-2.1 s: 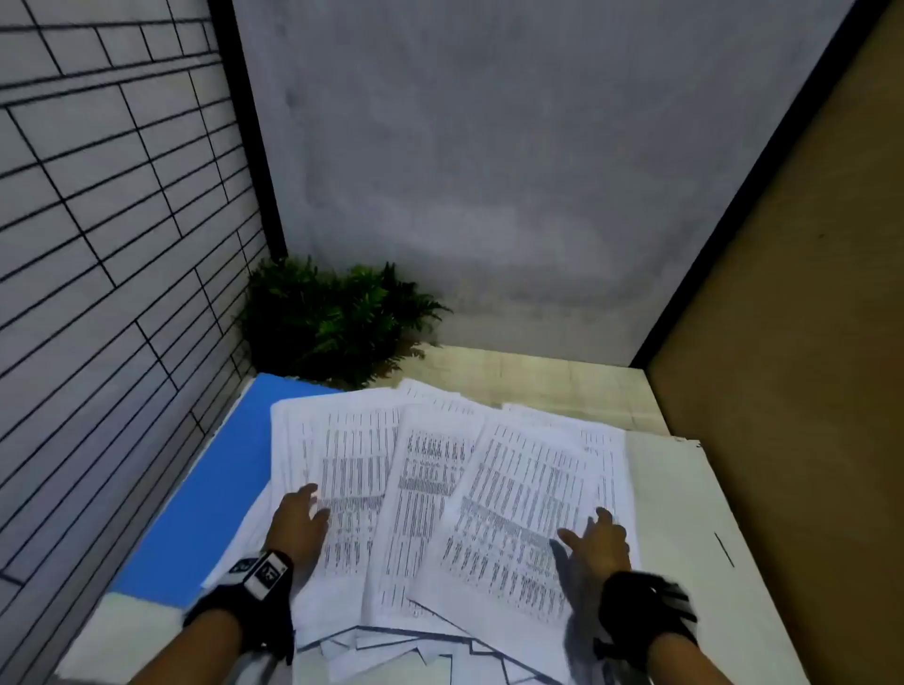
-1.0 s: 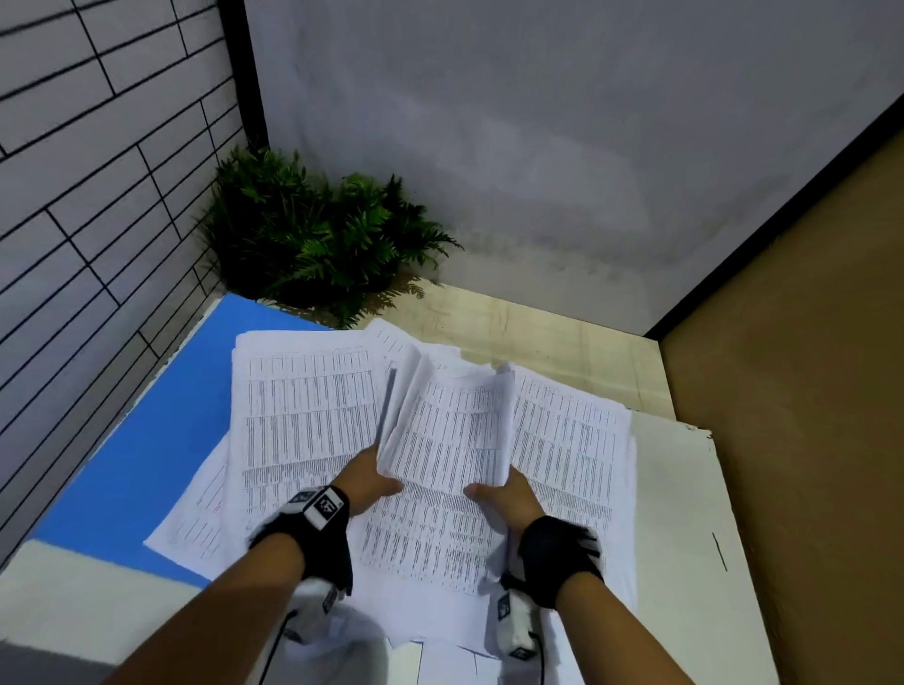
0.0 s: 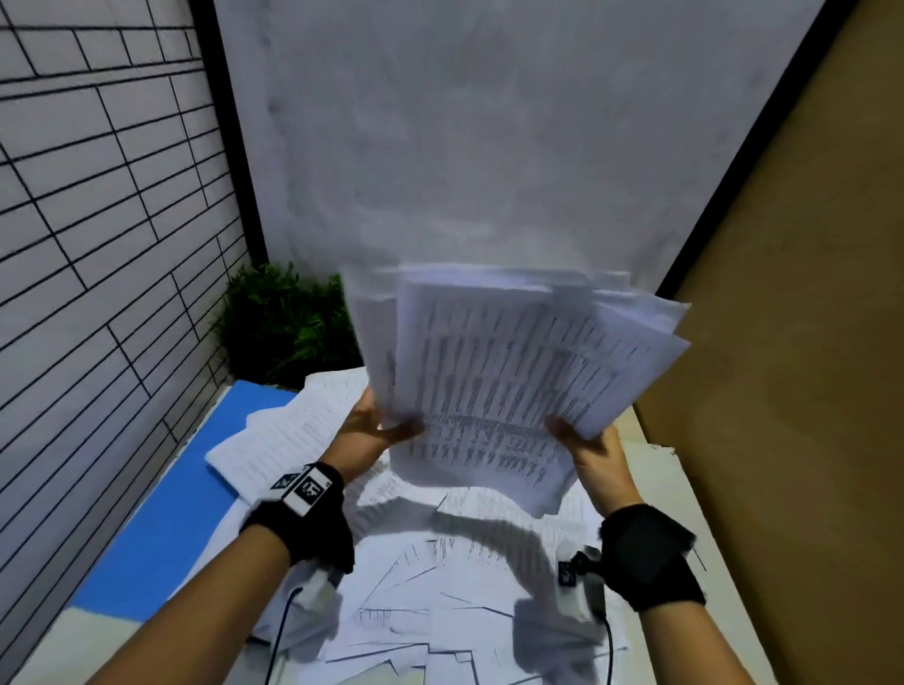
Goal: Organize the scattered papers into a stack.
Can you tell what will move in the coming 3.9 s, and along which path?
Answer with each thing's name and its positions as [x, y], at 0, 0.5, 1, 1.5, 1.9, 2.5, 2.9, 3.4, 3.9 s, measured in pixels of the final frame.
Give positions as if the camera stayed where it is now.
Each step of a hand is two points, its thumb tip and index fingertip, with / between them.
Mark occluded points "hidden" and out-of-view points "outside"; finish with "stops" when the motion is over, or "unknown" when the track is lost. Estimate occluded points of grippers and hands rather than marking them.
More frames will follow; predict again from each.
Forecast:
stack of printed papers: [501, 384] [464, 462] [455, 459] [482, 429] [672, 550] [709, 605] [712, 592] stops
stack of printed papers: hidden hidden hidden hidden [525, 506] [525, 506] [525, 506] [515, 495] [536, 469]
left hand: [425, 422]/[400, 378] [421, 439]/[418, 415] [417, 450]/[414, 433] [438, 461]/[433, 464] [608, 570]/[610, 550] [642, 609]/[638, 611] [512, 535]/[497, 521] [464, 532]/[457, 517] [446, 520]/[432, 503]
right hand: [546, 424]/[545, 404] [506, 449]/[518, 426] [498, 471]/[502, 449] [527, 479]/[531, 460] [734, 593]/[728, 574] [741, 647]/[769, 626] [612, 552]/[617, 532] [559, 527]/[559, 515] [602, 483]/[592, 487]

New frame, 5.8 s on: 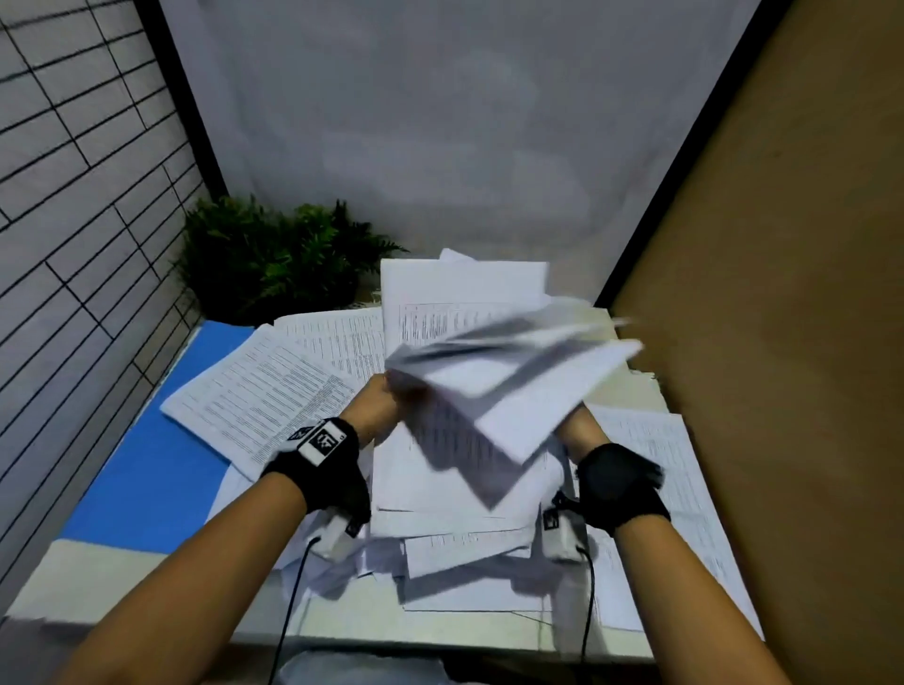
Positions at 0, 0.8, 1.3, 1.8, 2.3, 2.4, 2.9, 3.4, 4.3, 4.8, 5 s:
stack of printed papers: [473, 395] [465, 375] [461, 377] [455, 385] [441, 379] [451, 376] [451, 375] [448, 383] [453, 383] [459, 389] [457, 390]
left hand: [413, 399]/[426, 407] [427, 374]/[412, 341] [428, 367]/[410, 331] [419, 373]/[411, 333] [415, 359]/[412, 345] [418, 360]/[415, 344] [407, 356]/[409, 350] [405, 346]/[396, 308] [426, 357]/[401, 319] [418, 371]/[414, 349] [423, 372]/[420, 358]
right hand: [512, 401]/[517, 392] [507, 367]/[522, 346] [502, 350]/[516, 325] [508, 367]/[517, 342] [460, 311]/[508, 225] [438, 339]/[445, 259] [523, 322]/[534, 311] [504, 360]/[507, 344] [495, 345]/[504, 319] [502, 334]/[536, 307] [439, 312]/[466, 222]

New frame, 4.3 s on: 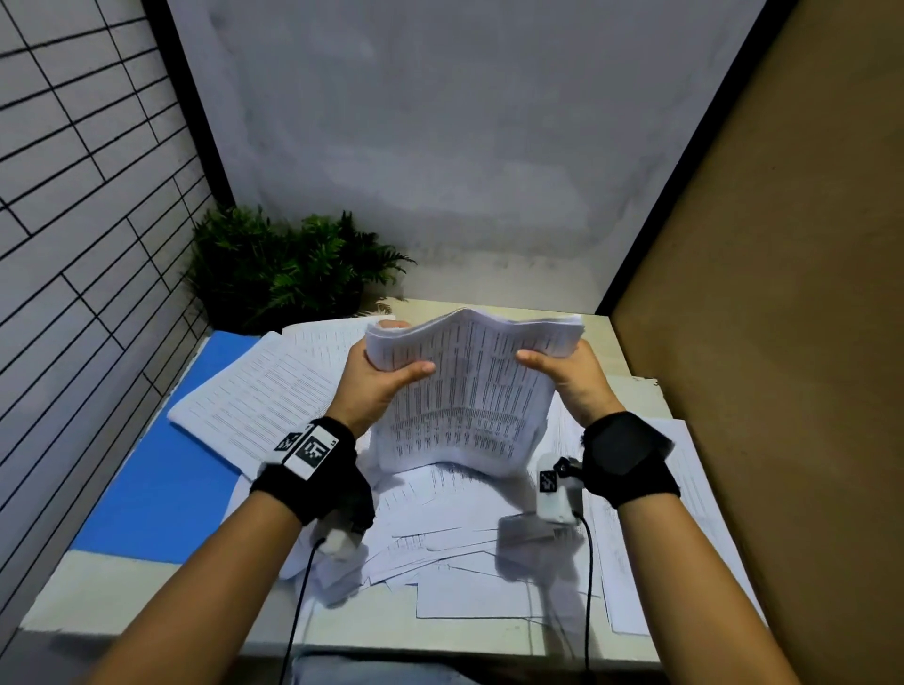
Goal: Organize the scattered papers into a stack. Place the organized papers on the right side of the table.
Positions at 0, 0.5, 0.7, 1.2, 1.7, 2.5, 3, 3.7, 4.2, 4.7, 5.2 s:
stack of printed papers: [469, 391] [473, 397] [470, 398] [464, 397] [457, 383] [604, 418] [661, 516] [658, 497] stops
stack of printed papers: [261, 403] [261, 403] [261, 403] [261, 403] [261, 403] [261, 403] [261, 403] [261, 403] [306, 429] [369, 450] [391, 420]
left hand: [442, 366]/[417, 329] [432, 380]/[428, 359] [436, 380]/[434, 367] [430, 366]/[432, 359] [415, 350]/[417, 340] [541, 431]/[538, 412] [605, 518]/[596, 507] [576, 477]/[556, 453] [279, 444]/[222, 439] [292, 438]/[268, 403] [323, 407]/[260, 379]
right hand: [510, 355]/[517, 329] [515, 343]/[546, 316] [456, 323]/[482, 236] [440, 354]/[430, 283] [546, 342]/[539, 320] [683, 439]/[675, 438] [743, 533]/[738, 524] [674, 482]/[686, 466] [479, 436]/[506, 421] [416, 416]/[452, 410] [430, 399]/[454, 397]

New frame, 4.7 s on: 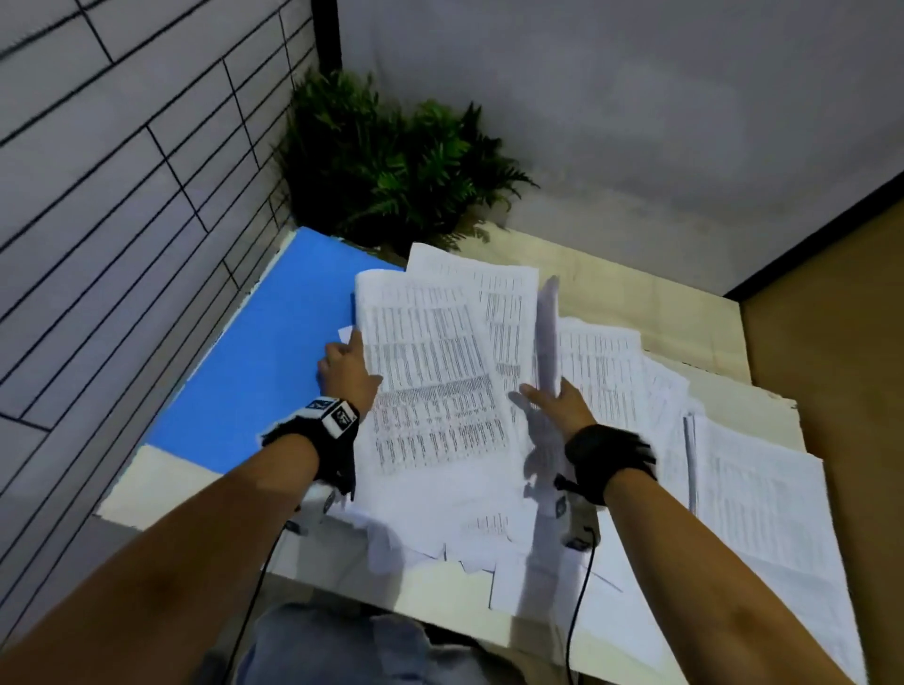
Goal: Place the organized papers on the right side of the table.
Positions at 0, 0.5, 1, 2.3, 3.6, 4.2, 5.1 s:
stack of printed papers: [435, 388] [468, 366] [536, 323] [528, 384] [516, 380] [691, 402] [765, 572]
left hand: [377, 377]/[355, 330] [424, 358]/[356, 305] [508, 353]/[469, 281] [538, 408]/[510, 333] [467, 383]/[472, 356] [606, 419]/[612, 397] [698, 557]/[682, 524]
right hand: [518, 386]/[553, 383] [546, 375]/[567, 374] [603, 383]/[616, 368] [626, 392]/[652, 366] [589, 399]/[593, 375] [766, 462]/[772, 436] [827, 602]/[857, 581]

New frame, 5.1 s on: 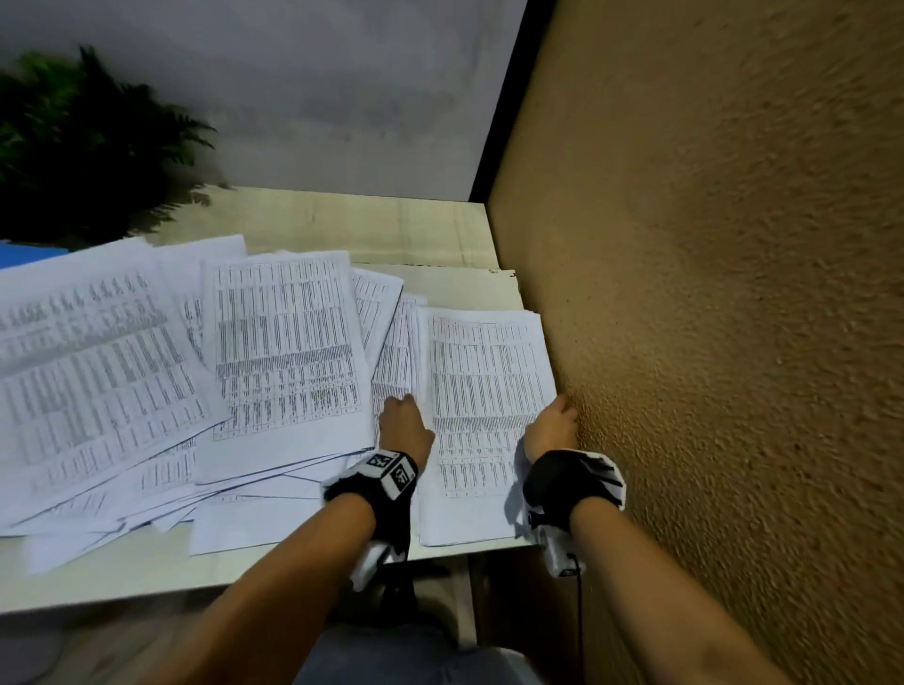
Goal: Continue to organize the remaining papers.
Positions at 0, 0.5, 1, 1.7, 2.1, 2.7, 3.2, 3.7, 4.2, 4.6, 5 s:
stack of printed papers: [92, 374] [92, 374] [126, 373] [179, 362] [211, 370] [147, 254] [141, 303] [143, 300] [130, 284] [129, 267] [140, 308]
left hand: [424, 430]/[413, 408] [309, 369]/[304, 347] [29, 395]/outside [81, 380]/[34, 333] [130, 382]/[106, 347] [24, 303]/[38, 277] outside outside outside outside outside
right hand: [541, 426]/[564, 400] [463, 372]/[475, 348] [319, 352]/[357, 335] [230, 346]/[249, 338] [248, 362]/[278, 342] [227, 294]/[230, 262] [175, 314]/[182, 258] [160, 312]/[184, 274] [138, 277]/[210, 235] [156, 236]/[177, 214] [149, 302]/[165, 250]

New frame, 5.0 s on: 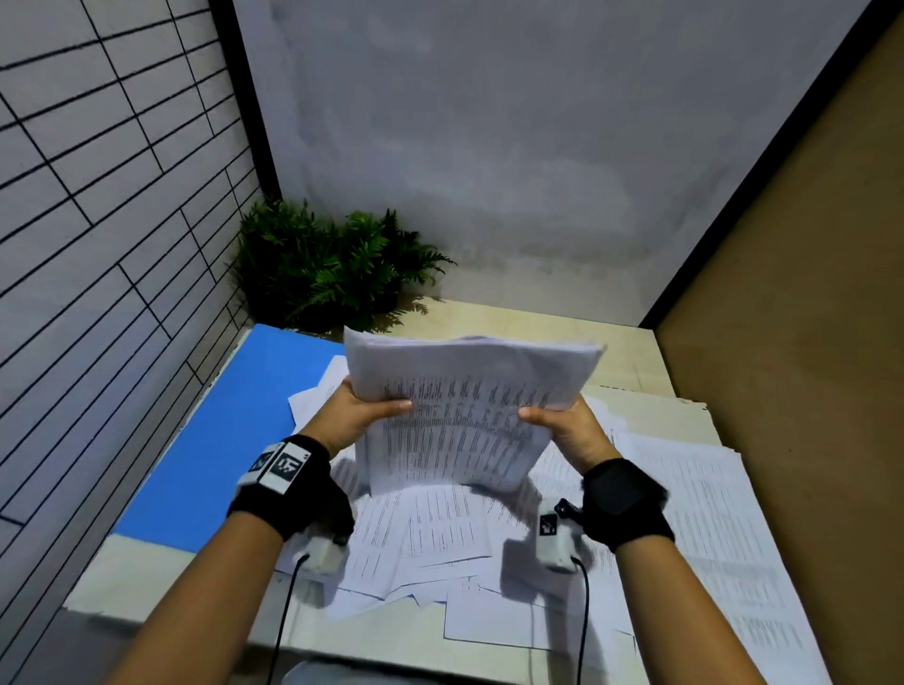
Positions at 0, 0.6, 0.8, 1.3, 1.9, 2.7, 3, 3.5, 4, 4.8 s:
stack of printed papers: [459, 414] [460, 414] [446, 418] [460, 418] [463, 399] [460, 402] [459, 391] [459, 391] [465, 404] [463, 397]
left hand: [428, 419]/[412, 377] [407, 417]/[408, 379] [397, 425]/[402, 377] [387, 417]/[394, 372] [412, 385]/[364, 315] [387, 374]/[385, 345] [396, 368]/[387, 341] [392, 367]/[391, 345] [396, 371]/[386, 340] [398, 372]/[389, 340]
right hand: [506, 421]/[512, 381] [508, 417]/[522, 385] [531, 392]/[538, 378] [541, 400]/[546, 373] [535, 397]/[536, 382] [545, 384]/[558, 350] [545, 382]/[544, 353] [543, 381]/[542, 367] [554, 388]/[549, 371] [569, 383]/[558, 376]

